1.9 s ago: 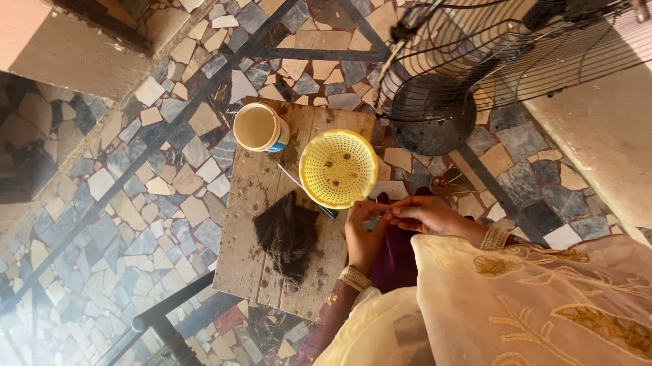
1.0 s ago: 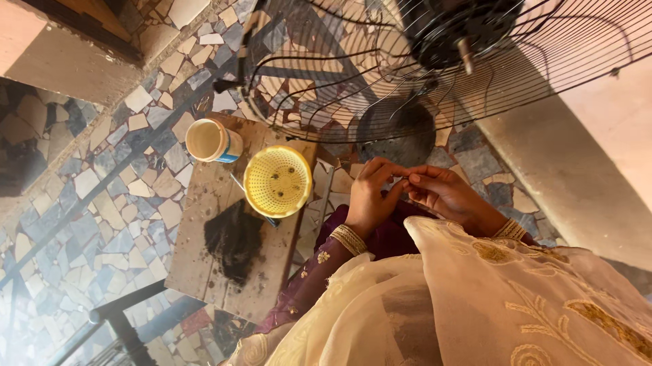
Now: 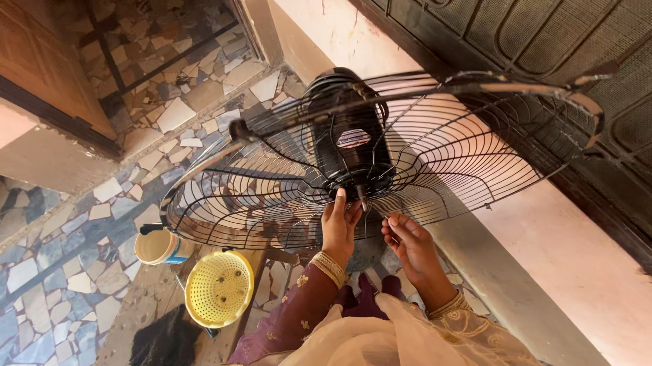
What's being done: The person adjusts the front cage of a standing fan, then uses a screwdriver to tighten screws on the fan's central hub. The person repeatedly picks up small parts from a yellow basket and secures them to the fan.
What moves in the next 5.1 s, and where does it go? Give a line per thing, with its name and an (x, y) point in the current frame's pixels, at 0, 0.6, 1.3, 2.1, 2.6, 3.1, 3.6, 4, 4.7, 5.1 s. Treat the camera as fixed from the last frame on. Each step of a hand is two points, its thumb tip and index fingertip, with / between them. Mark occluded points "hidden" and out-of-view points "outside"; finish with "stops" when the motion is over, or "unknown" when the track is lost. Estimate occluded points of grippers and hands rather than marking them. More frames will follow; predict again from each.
small metal screw: (387, 217) (382, 180) (382, 183) (379, 183) stops
right hand: (395, 222)/(388, 218) (385, 184)/(385, 179) (383, 190)/(386, 186) (378, 187)/(382, 183) (376, 186)/(382, 182) (378, 185)/(381, 184) (383, 185)/(377, 184) (376, 184)/(375, 184) (377, 185)/(378, 191) (373, 187)/(377, 193)

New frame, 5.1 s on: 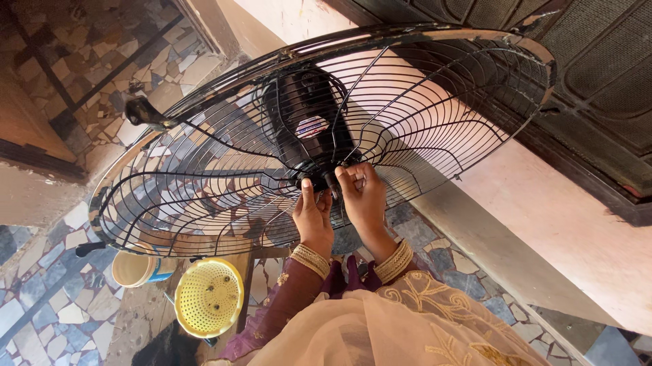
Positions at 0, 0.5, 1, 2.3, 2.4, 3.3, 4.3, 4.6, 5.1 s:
black wire fan cage: (322, 140) (324, 141) (325, 143) (323, 143) (322, 144) (318, 145) (324, 145) (326, 146) (335, 150)
right hand: (339, 168)/(345, 174) (339, 168)/(342, 177) (342, 167)/(339, 175) (341, 169)/(346, 174) (342, 166)/(341, 172) (347, 165)/(337, 171) (343, 167)/(344, 169) (344, 166)/(343, 169) (355, 168)/(340, 174)

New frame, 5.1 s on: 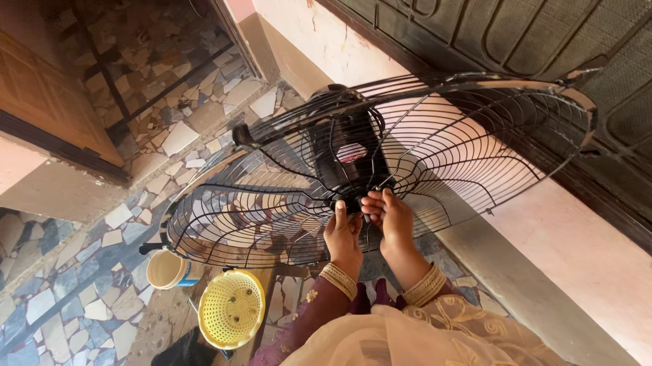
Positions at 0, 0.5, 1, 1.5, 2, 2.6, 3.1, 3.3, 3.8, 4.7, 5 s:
black wire fan cage: (367, 173) (370, 170) (363, 178) (361, 178) (363, 180) (363, 185) (366, 190) (364, 194) (364, 192) (392, 163) (392, 163)
left hand: (337, 203)/(349, 207) (341, 203)/(350, 211) (338, 205)/(350, 216) (341, 204)/(351, 215) (341, 209)/(351, 215) (339, 209)/(352, 214) (340, 210)/(353, 214) (338, 209)/(351, 215) (351, 214)/(354, 223) (342, 227)/(346, 221) (312, 259)/(317, 256)
right hand: (386, 192)/(371, 196) (381, 189)/(375, 192) (378, 190)/(367, 200) (381, 192)/(380, 192) (380, 194)/(375, 198) (383, 192)/(380, 196) (384, 192)/(380, 196) (382, 196)/(377, 199) (380, 217)/(375, 221) (358, 225)/(352, 230) (321, 252)/(317, 257)

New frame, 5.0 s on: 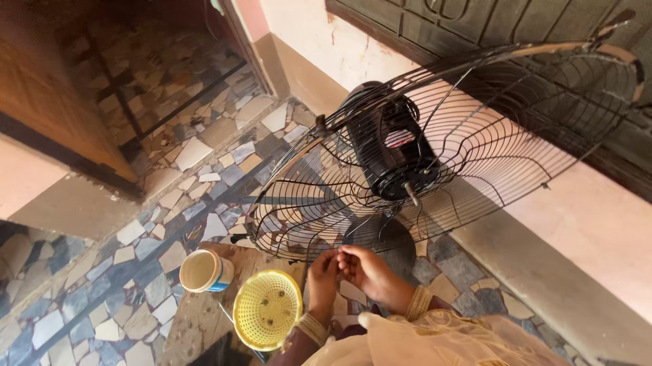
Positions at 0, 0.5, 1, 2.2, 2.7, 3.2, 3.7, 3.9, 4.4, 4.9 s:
black wire fan cage: (423, 153) (423, 153) (423, 153) (423, 153) (423, 153) (423, 153) (423, 153) (423, 153) (422, 146) (442, 152)
small metal screw: hidden hidden hidden hidden (300, 281) (340, 268) (404, 225) (422, 209) (436, 203) (430, 196)
left hand: (337, 257)/(341, 254) (285, 287)/(285, 283) (275, 277)/(273, 269) (286, 283)/(282, 281) (308, 280)/(307, 279) (337, 273)/(338, 268) (377, 231)/(370, 221) (375, 212)/(348, 198) (350, 205)/(342, 203) (350, 204)/(347, 206)
right hand: (346, 248)/(342, 252) (318, 263)/(314, 269) (338, 267)/(336, 270) (339, 315)/(343, 317) (335, 301)/(336, 300) (343, 275)/(341, 269) (411, 230)/(407, 226) (428, 213)/(424, 210) (445, 207)/(441, 204) (435, 200)/(434, 197)

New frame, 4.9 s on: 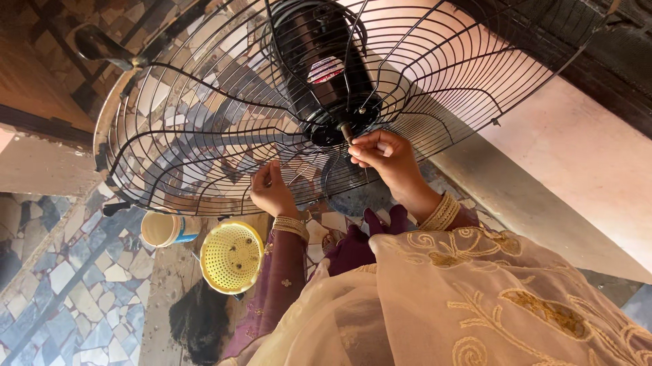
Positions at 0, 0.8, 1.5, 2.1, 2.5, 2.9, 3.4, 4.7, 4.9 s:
black wire fan cage: (331, 97) (339, 96) (349, 93) (347, 91) (346, 88) (348, 86) (344, 78) (334, 85) (334, 85)
small metal screw: (350, 144) (348, 137) (335, 129) (335, 126) (335, 125) (335, 122) (328, 119) stops
right hand: (356, 149)/(356, 145) (347, 140)/(351, 136) (336, 131)/(340, 127) (334, 130)/(340, 127) (335, 130)/(339, 128) (336, 125)/(340, 124) (328, 124)/(334, 122) (325, 126)/(331, 126) (326, 125)/(331, 128)

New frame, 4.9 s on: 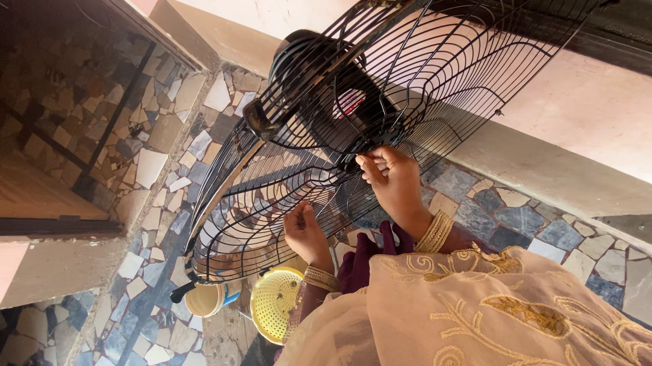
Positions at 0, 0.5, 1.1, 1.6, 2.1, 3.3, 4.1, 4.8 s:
small metal screw: (359, 156) (356, 157) (359, 155) (362, 159) (367, 175) (361, 157) stops
right hand: (360, 159)/(364, 160) (354, 161)/(361, 157) (358, 160)/(363, 155) (362, 164)/(366, 159) (374, 181)/(370, 172) (362, 163)/(370, 156) stops

